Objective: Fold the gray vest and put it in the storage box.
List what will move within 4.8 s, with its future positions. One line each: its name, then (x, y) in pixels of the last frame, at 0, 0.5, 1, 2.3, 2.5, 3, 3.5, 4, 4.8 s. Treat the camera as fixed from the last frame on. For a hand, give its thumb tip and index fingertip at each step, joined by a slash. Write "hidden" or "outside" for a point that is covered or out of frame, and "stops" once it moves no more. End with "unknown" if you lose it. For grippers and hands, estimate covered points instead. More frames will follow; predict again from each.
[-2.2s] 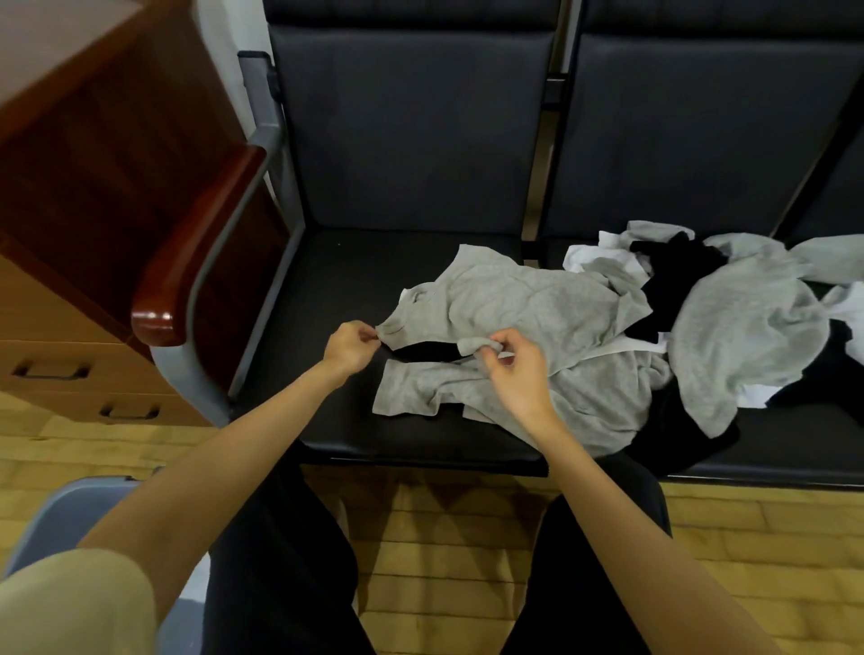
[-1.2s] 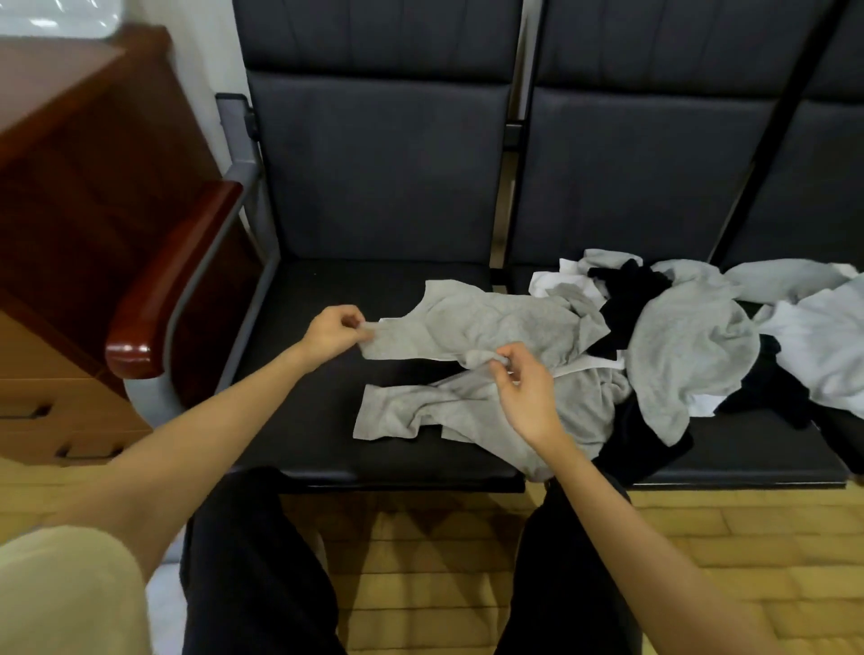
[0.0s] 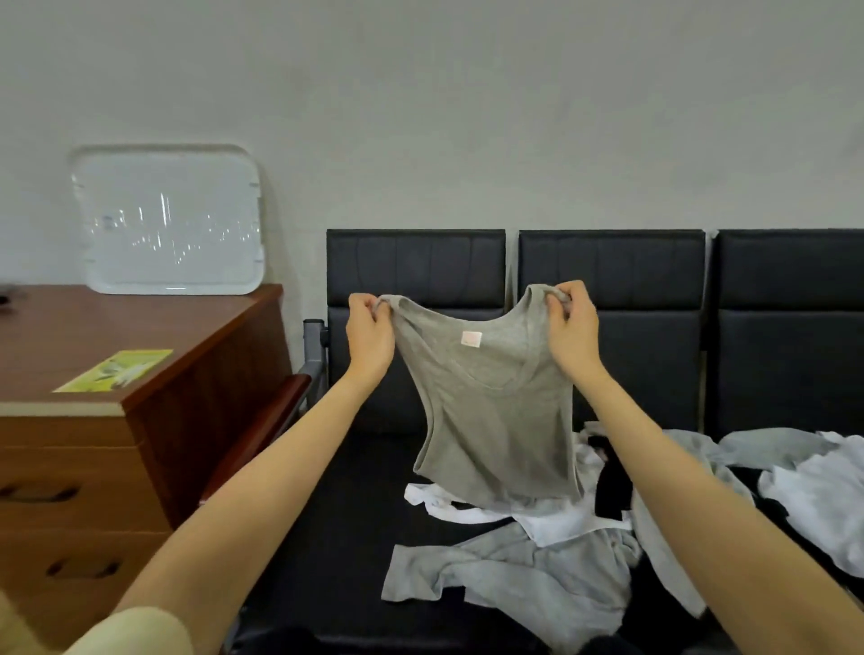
gray vest: (493, 419) (450, 379) (423, 534) (421, 529) (422, 531) (428, 505) (432, 511) (432, 509) (436, 540)
left hand: (379, 303)/(380, 306) (334, 171)/(327, 173) (343, 441)/(344, 446) (355, 477)/(346, 486) (367, 480)/(355, 483) (352, 447)/(343, 445) (372, 529)/(353, 535) (387, 552)/(375, 567) (339, 518)/(334, 529)
right hand: (552, 295)/(550, 301) (544, 194)/(543, 204) (499, 451)/(495, 462) (479, 489)/(488, 495) (468, 509)/(481, 506) (490, 441)/(501, 441) (501, 544)/(513, 537) (490, 578)/(502, 591) (512, 492)/(514, 495)

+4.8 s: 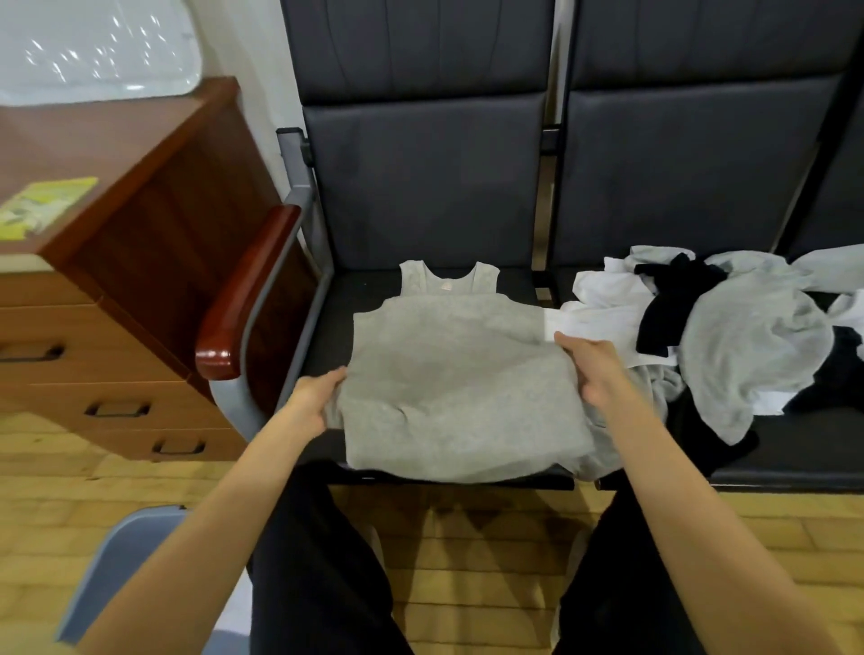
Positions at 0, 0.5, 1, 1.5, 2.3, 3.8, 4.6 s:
gray vest: (459, 385) (450, 396) (448, 386) (444, 385) (444, 386) (446, 401) (447, 413)
left hand: (352, 369)/(349, 378) (320, 457)/(322, 466) (339, 418)/(320, 404) (389, 289)/(384, 270) (415, 269)/(409, 270) (361, 439)/(354, 435) (358, 473)/(332, 491)
right hand: (548, 337)/(550, 340) (547, 468)/(556, 475) (546, 434)/(564, 412) (497, 303)/(507, 281) (485, 276)/(491, 275) (529, 441)/(532, 442) (545, 501)/(550, 500)

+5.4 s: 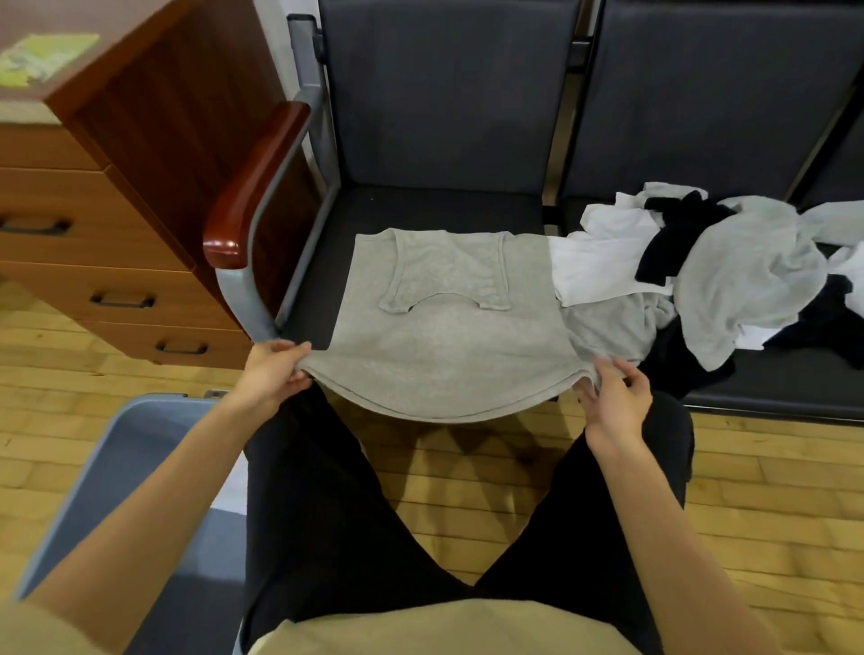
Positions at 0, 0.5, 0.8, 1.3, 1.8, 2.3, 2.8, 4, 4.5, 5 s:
gray vest: (450, 328) (448, 274) (445, 271) (451, 275) (451, 272) (444, 272) (438, 266) (408, 269) (405, 263) (373, 261)
left hand: (309, 343)/(304, 348) (325, 234)/(329, 227) (346, 228)/(348, 220) (405, 249)/(410, 235) (445, 255)/(444, 234) (543, 327)/(540, 312) (532, 257)/(534, 261) (485, 292)/(466, 296) (456, 285)/(448, 286) (355, 281)/(351, 288)
right hand: (597, 360)/(606, 359) (573, 228)/(567, 228) (546, 227)/(545, 225) (502, 249)/(507, 237) (534, 244)/(545, 230) (597, 281)/(596, 287) (542, 218)/(537, 240) (472, 231)/(483, 237) (465, 220)/(473, 219) (356, 199)/(367, 197)

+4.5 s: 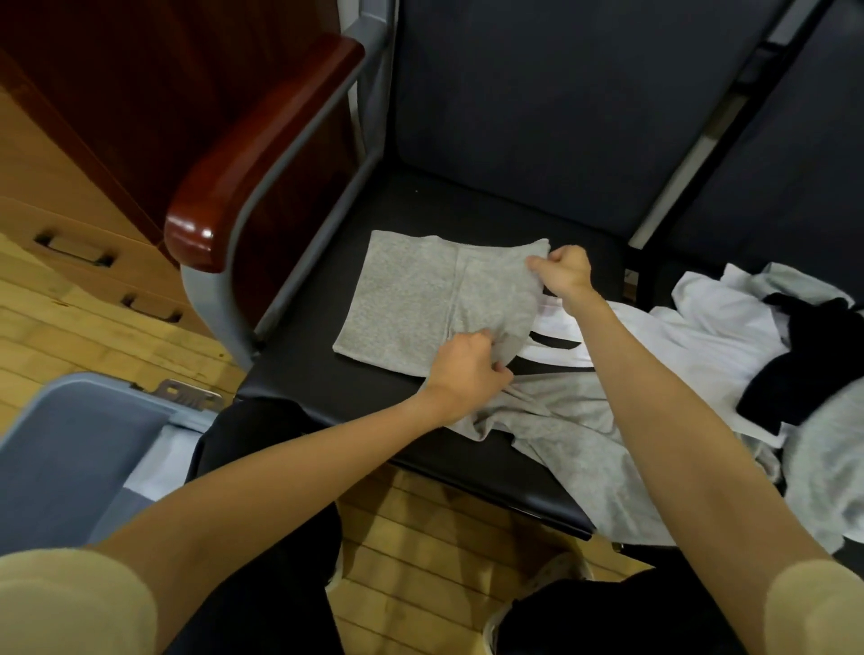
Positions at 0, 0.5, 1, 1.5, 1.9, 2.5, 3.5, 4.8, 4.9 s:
gray vest: (439, 304) (399, 294) (391, 300) (385, 323) (211, 356) (73, 583) (119, 500) hidden hidden
gray vest: (587, 446) (587, 446) (587, 446) (587, 446) (587, 446) (587, 446) (587, 446) (607, 432) (602, 430)
left hand: (500, 361)/(488, 358) (367, 322)/(360, 326) (362, 339)/(338, 368) (333, 339)/(319, 352) (94, 337)/(94, 339) outside (85, 477)/(70, 446) (470, 386)/(434, 347) (465, 382)/(436, 368)
right hand: (532, 262)/(544, 269) (397, 200)/(411, 199) (386, 245)/(413, 217) (401, 275)/(421, 277) (293, 292)/(317, 287) (145, 542)/(173, 510) (150, 483)/(183, 437) (541, 440)/(573, 402) (539, 445)/(565, 411)

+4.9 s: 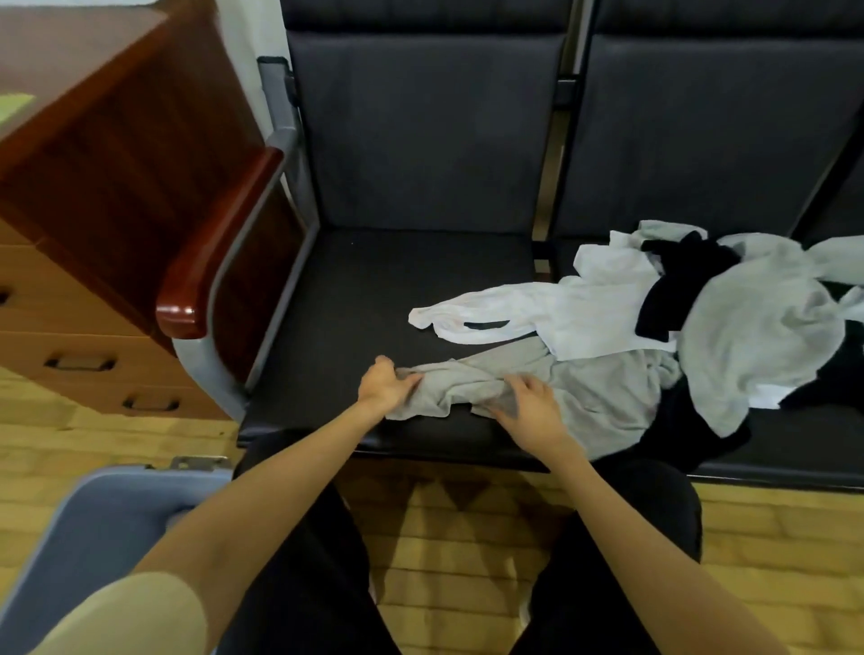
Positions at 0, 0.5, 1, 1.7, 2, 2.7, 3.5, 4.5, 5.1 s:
gray vest: (560, 392) (501, 369) (475, 264) (400, 372) (427, 372) (471, 395) (452, 397) (455, 383) (375, 313)
left hand: (420, 372)/(396, 370) (399, 300)/(400, 316) (305, 139)/(321, 115) (299, 300)/(299, 285) (385, 362)/(382, 338) (501, 416)/(492, 351) (446, 427)/(462, 414) (295, 227)/(298, 233) outside
right hand: (490, 403)/(506, 373) (529, 363)/(535, 370) (530, 164)/(486, 162) (500, 376)/(498, 357) (529, 419)/(521, 384) (545, 311)/(520, 346) (553, 288)/(533, 307) (651, 260)/(652, 301) outside

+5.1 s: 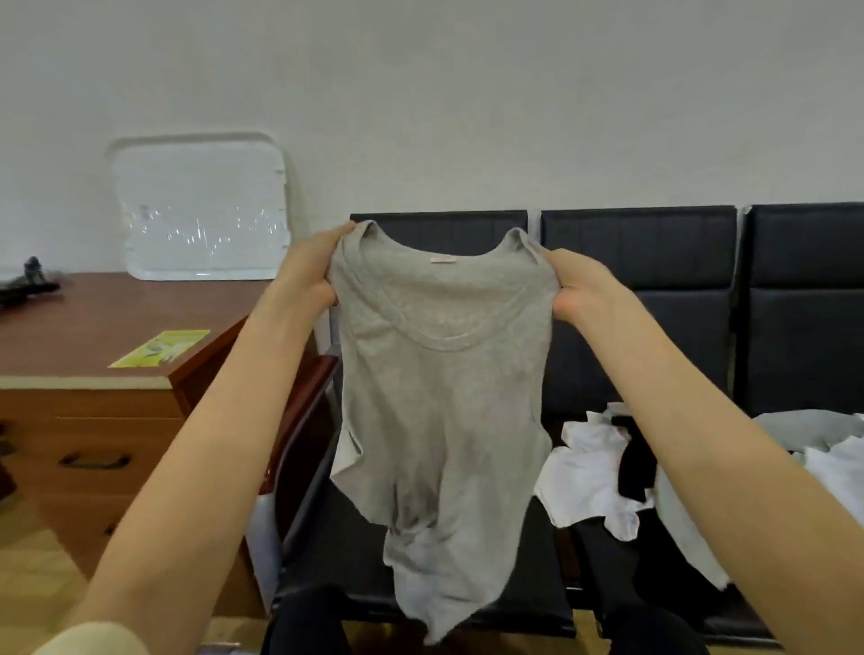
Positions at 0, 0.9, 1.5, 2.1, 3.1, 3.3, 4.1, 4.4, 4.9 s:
gray vest: (443, 419) (456, 487) (449, 463) (454, 521) (452, 521) (451, 517) (450, 505) stops
left hand: (361, 228)/(365, 234) (385, 373)/(384, 379) (392, 346)/(394, 348) (383, 442)/(376, 438) (374, 463)/(375, 469) (367, 462)/(367, 465) (363, 484)/(349, 477) (361, 534)/(352, 526) (372, 549)/(359, 555)
right hand: (521, 249)/(510, 248) (528, 372)/(533, 387) (497, 347)/(492, 353) (507, 440)/(509, 437) (501, 470)/(500, 464) (511, 460)/(516, 454) (526, 506)/(530, 485) (525, 577)/(535, 558) (507, 590)/(528, 613)

